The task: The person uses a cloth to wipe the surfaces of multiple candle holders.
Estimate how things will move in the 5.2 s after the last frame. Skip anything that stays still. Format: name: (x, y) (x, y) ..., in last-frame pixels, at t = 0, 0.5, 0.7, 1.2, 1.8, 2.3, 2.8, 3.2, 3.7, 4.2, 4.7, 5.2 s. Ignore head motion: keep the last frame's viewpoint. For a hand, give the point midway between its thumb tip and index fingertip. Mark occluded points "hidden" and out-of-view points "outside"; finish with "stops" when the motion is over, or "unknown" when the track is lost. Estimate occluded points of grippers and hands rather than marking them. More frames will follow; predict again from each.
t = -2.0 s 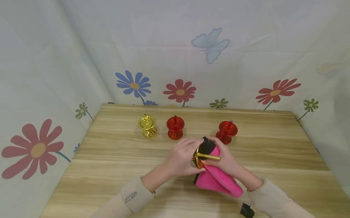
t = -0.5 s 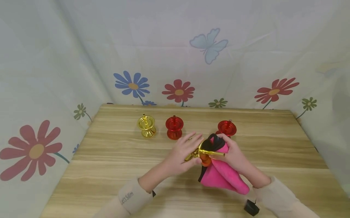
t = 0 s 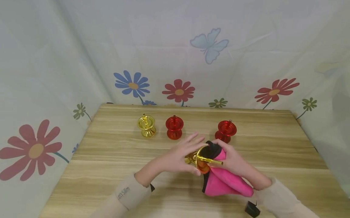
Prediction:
gold candle holder: (197, 159) (199, 156) (195, 162) (199, 156) (197, 154) (194, 163) (198, 155) (195, 158) (198, 154) (198, 156) (194, 158) (190, 145)
pink and black cloth: (223, 175) (224, 176) (223, 177) (222, 175) (223, 174) (224, 179) (220, 177) (222, 177) (220, 171) (220, 173) (216, 150) (214, 141)
left hand: (202, 157) (201, 153) (200, 153) (201, 154) (200, 151) (199, 150) (200, 154) (199, 156) (197, 151) (199, 155) (193, 154) (186, 138)
right hand: (204, 152) (204, 153) (202, 156) (203, 151) (203, 150) (201, 157) (202, 151) (201, 154) (205, 147) (203, 150) (209, 139) (216, 137)

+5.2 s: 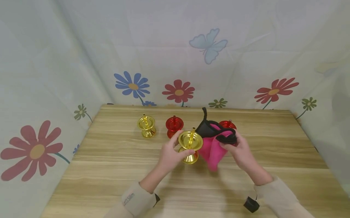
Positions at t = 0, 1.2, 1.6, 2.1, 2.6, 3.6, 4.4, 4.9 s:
gold candle holder: (190, 145) (187, 138) (191, 140) (194, 142) (197, 144) (200, 149) (200, 147) (201, 147)
pink and black cloth: (214, 141) (198, 158) (202, 156) (201, 157) (205, 160) (211, 163) (209, 161) (212, 161)
left hand: (186, 138) (186, 133) (190, 135) (191, 135) (192, 136) (195, 143) (195, 143) (192, 144)
right hand: (216, 137) (205, 151) (197, 151) (197, 147) (197, 149) (202, 150) (203, 147) (204, 147)

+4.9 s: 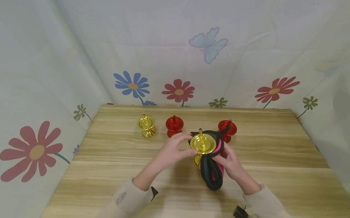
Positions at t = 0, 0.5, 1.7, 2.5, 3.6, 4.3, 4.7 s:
gold candle holder: (202, 147) (202, 149) (203, 152) (203, 146) (201, 134) (201, 128) (201, 127)
pink and black cloth: (213, 161) (211, 162) (213, 165) (212, 158) (229, 151) stops
left hand: (193, 144) (196, 145) (198, 149) (201, 145) (199, 130) (197, 125) (197, 126)
right hand: (205, 147) (205, 147) (206, 150) (208, 146) (228, 141) (231, 143) (231, 143)

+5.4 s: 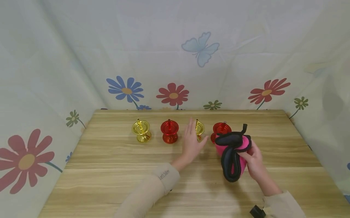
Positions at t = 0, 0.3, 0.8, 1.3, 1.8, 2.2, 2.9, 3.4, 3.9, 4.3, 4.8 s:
red candle holder: (220, 131) (220, 131) (222, 131) (223, 132) (222, 141) (216, 151) (207, 153) (206, 158) (205, 162) (204, 167) (198, 161)
pink and black cloth: (233, 152) (243, 147) (250, 144) (252, 145) (252, 144) (241, 144) (224, 153) (224, 161) (225, 166) (224, 169) (219, 166)
left hand: (198, 127) (210, 128) (215, 129) (217, 130) (218, 140) (212, 151) (205, 147) (204, 150) (205, 153) (206, 155) (205, 160)
right hand: (232, 143) (243, 138) (251, 135) (253, 136) (253, 136) (243, 139) (226, 161) (216, 153) (211, 157) stops

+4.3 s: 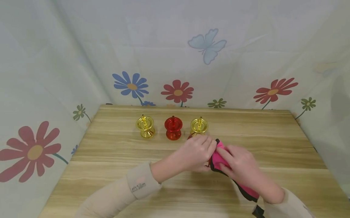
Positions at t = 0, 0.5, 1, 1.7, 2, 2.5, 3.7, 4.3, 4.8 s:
red candle holder: (208, 163) (203, 157) (204, 156) (203, 151) (198, 151) (200, 149) (197, 150) (195, 151) (191, 147)
pink and black cloth: (228, 167) (223, 164) (225, 166) (224, 164) (220, 161) (220, 161) (216, 159) (215, 159) (226, 159)
left hand: (210, 152) (208, 158) (204, 153) (204, 151) (204, 150) (202, 150) (200, 152) (198, 154) (191, 148)
right hand: (212, 154) (212, 155) (209, 151) (207, 150) (206, 151) (205, 149) (203, 150) (202, 152) (210, 144)

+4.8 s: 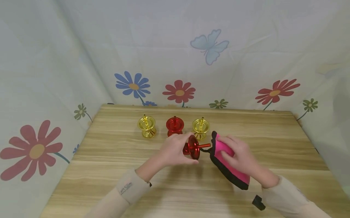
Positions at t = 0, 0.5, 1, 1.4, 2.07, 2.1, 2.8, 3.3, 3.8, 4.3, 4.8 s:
red candle holder: (193, 147) (195, 148) (193, 147) (194, 149) (196, 154) (196, 154) (195, 153) (193, 156) (197, 151) (196, 151) (193, 159)
pink and black cloth: (228, 160) (218, 159) (212, 154) (212, 167) (217, 171) (217, 171) (221, 171) (222, 173) (223, 172) (225, 171) (226, 175)
left hand: (193, 148) (196, 147) (197, 146) (197, 147) (199, 154) (199, 154) (197, 147) (196, 144) (201, 147) (197, 141) (197, 142)
right hand: (213, 144) (211, 149) (202, 153) (202, 153) (203, 155) (203, 155) (203, 150) (203, 151) (204, 149) (205, 148) (202, 153)

